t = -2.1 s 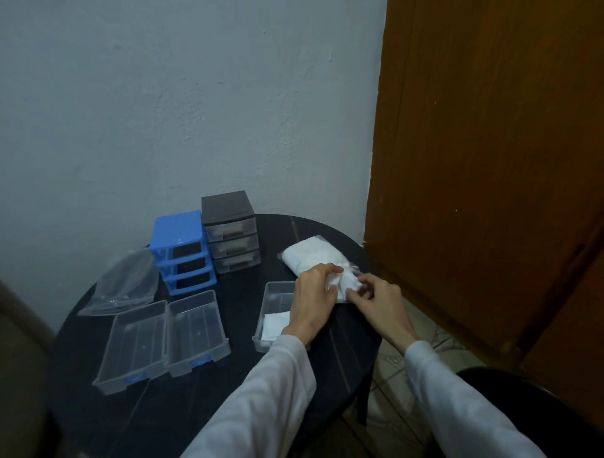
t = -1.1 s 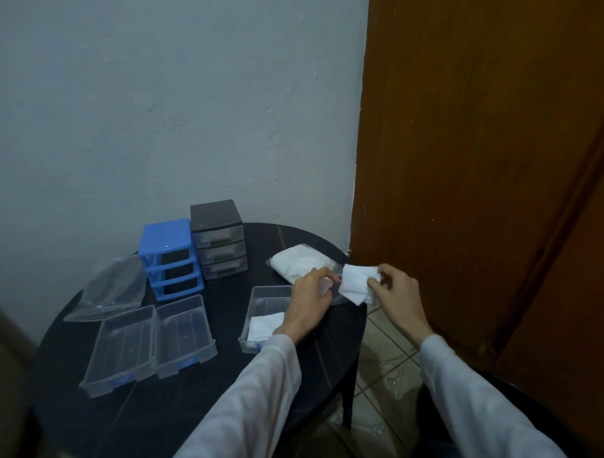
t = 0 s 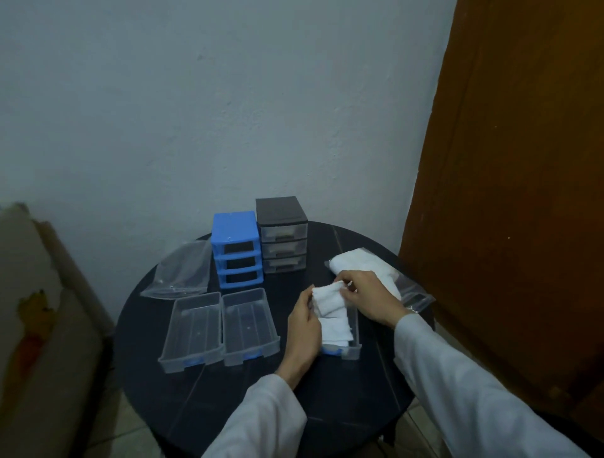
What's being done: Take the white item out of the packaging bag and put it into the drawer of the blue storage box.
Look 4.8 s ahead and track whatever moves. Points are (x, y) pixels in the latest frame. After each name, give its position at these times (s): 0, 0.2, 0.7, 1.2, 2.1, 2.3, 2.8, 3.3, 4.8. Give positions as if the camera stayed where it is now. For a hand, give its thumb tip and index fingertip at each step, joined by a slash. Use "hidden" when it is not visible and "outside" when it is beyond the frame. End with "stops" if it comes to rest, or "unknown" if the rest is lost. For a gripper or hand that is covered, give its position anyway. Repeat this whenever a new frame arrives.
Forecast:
white cotton pads: (329, 298) (329, 303) (325, 309) (324, 312) (335, 309) (335, 309) (335, 309) (335, 309) hidden
white cotton pads: hidden hidden hidden hidden hidden hidden (391, 299) (395, 300) (403, 288)
left hand: (313, 304)/(318, 282) (312, 306)/(314, 284) (310, 307)/(311, 284) (312, 308)/(313, 287) (401, 308)/(403, 291) (394, 296)/(402, 298) (390, 301)/(395, 280) (388, 303)/(396, 281) (349, 290)/(365, 278)
right hand: (340, 286)/(333, 285) (340, 292)/(337, 287) (331, 299)/(322, 289) (326, 304)/(325, 300) (421, 314)/(409, 304) (411, 313)/(401, 298) (395, 303)/(394, 294) (404, 304)/(403, 299) (417, 276)/(410, 268)

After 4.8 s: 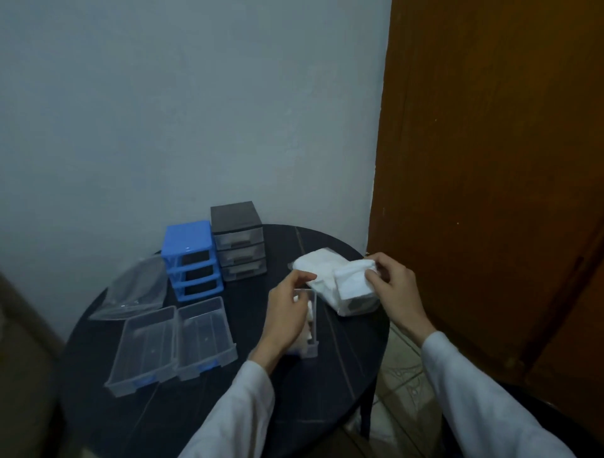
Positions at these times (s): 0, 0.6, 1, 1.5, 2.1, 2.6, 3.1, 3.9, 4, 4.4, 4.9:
clear plastic bag of white pads: (327, 274) (327, 274) (327, 274) (327, 274) (333, 275) (333, 270) (334, 270) stops
white cotton pads: (355, 280) (289, 316) (287, 319) stops
white cotton pads: hidden hidden hidden hidden hidden hidden (349, 293) (360, 296) (360, 295) (366, 291) (382, 292)
left hand: (302, 289)/(316, 275) (273, 314)/(277, 294) (271, 313)/(279, 297) (269, 312)/(274, 297) (357, 304)/(345, 283) (336, 290)/(342, 292) (333, 291)/(343, 288) (353, 286)/(361, 283) (349, 286)/(360, 280) (353, 287)/(357, 278) (355, 293)/(360, 286)
right hand: (365, 267)/(359, 261) (305, 303)/(303, 298) (295, 314)/(301, 315) (294, 321)/(289, 312) (363, 315)/(350, 302) (344, 303)/(344, 293) (358, 294)/(352, 284) (369, 288)/(363, 292) (363, 288)/(363, 290) (373, 294)/(377, 285) (393, 288)/(395, 281)

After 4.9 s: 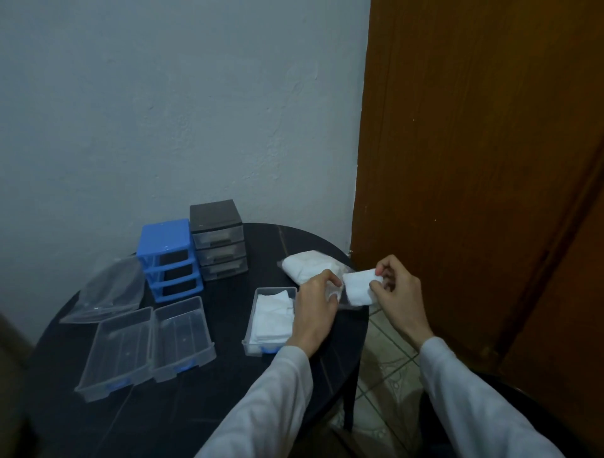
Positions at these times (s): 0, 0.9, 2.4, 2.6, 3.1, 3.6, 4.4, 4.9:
white cotton pads: (361, 287) (270, 300) (267, 300) (267, 300) (267, 300) (267, 300) (267, 300) hidden
white cotton pads: hidden hidden hidden hidden (343, 289) (346, 290) (304, 274) (270, 298)
left hand: (334, 289)/(340, 281) (256, 298)/(256, 281) (297, 291)/(309, 282) (328, 296)/(340, 294) (335, 292)/(342, 273) (337, 295)/(341, 269) (259, 293)/(273, 275) (254, 307)/(255, 285)
right hand: (371, 283)/(373, 276) (288, 288)/(278, 284) (333, 286)/(329, 290) (353, 300)/(346, 301) (337, 294)/(341, 286) (349, 288)/(344, 285) (316, 268)/(318, 256) (282, 288)/(276, 288)

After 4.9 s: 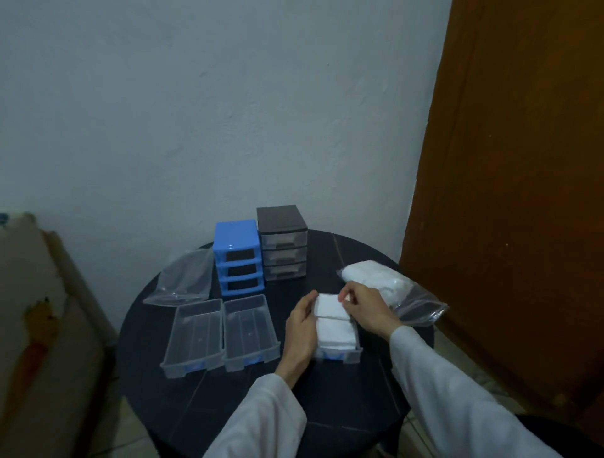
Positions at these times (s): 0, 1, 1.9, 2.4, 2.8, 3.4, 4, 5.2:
clear plastic bag of white pads: (391, 290) (391, 290) (391, 290) (391, 290) (386, 287) (399, 299) (421, 276) (399, 318)
clear drawer with blue handle: (337, 330) (337, 330) (319, 304) stops
white cotton pads: (331, 306) (325, 306) (317, 286) stops
left hand: (315, 313)/(316, 291) (311, 311)/(312, 290) (308, 303)/(305, 284) (311, 298)/(303, 276) (372, 281)/(375, 266) (393, 294)/(392, 281) (415, 266)/(422, 261) (394, 299)/(398, 296)
right hand: (343, 297)/(338, 297) (319, 317)/(316, 293) (338, 296)/(327, 281) (337, 296)/(328, 281) (390, 270)/(385, 261) (402, 287)/(399, 282) (430, 266)/(420, 259) (414, 307)/(405, 298)

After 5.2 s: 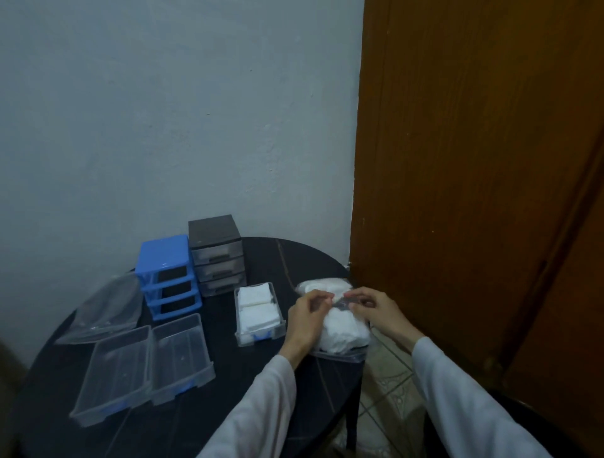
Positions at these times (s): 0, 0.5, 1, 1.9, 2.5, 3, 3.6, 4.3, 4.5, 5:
clear plastic bag of white pads: (335, 315) (333, 311) (329, 309) (321, 301) (314, 299) (314, 299) (302, 313) stops
clear drawer with blue handle: (180, 358) (180, 358) (180, 358) (180, 358) (180, 358) (180, 358) (180, 358) (197, 357) (205, 369) (205, 372)
white cotton pads: hidden hidden hidden (345, 309) (352, 308) (355, 314) (308, 297) (243, 311) (241, 313) (208, 362)
left hand: (329, 298)/(333, 294) (340, 303)/(333, 292) (327, 309)/(330, 301) (334, 311)/(337, 299) (331, 311)/(334, 296) (332, 312)/(337, 300) (240, 311)/(249, 298) (232, 357)/(221, 325) (217, 354)/(219, 325) (186, 361)/(180, 334)
right hand: (349, 303)/(341, 295) (349, 303)/(343, 296) (349, 326)/(346, 321) (343, 316)/(343, 311) (357, 302)/(357, 300) (354, 307)/(353, 302) (309, 290)/(306, 280) (243, 306)/(239, 297) (240, 307)/(236, 298) (209, 351)/(203, 343)

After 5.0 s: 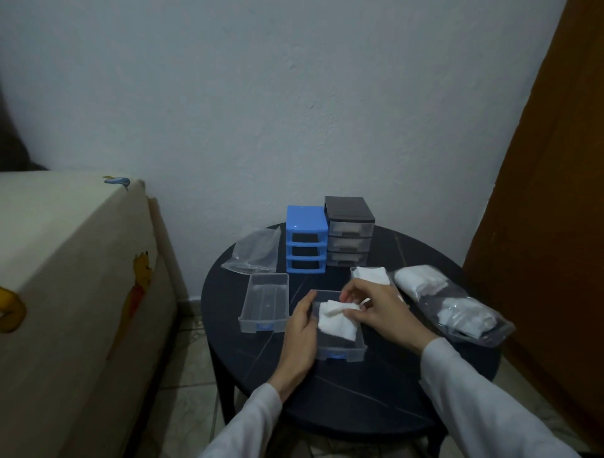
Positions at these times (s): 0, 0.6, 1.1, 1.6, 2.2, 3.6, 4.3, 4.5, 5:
white cotton pads: (338, 319) (330, 333) (327, 336) (337, 334) stops
white cotton pads: hidden hidden hidden hidden (476, 317) (498, 324) (445, 294) (399, 289) (340, 294)
left hand: (319, 312)/(315, 288) (310, 315)/(311, 292) (312, 314)/(311, 289) (421, 308)/(438, 296) (461, 328)/(477, 303) (463, 332)/(473, 303) (375, 292)/(394, 279) (319, 291)/(330, 273) (322, 303)/(325, 282)
right hand: (343, 310)/(340, 301) (335, 321)/(326, 311) (325, 331)/(318, 318) (458, 312)/(448, 308) (478, 325)/(482, 318) (508, 323)/(499, 313) (455, 291)/(447, 280) (407, 293)/(404, 284) (350, 293)/(349, 285)

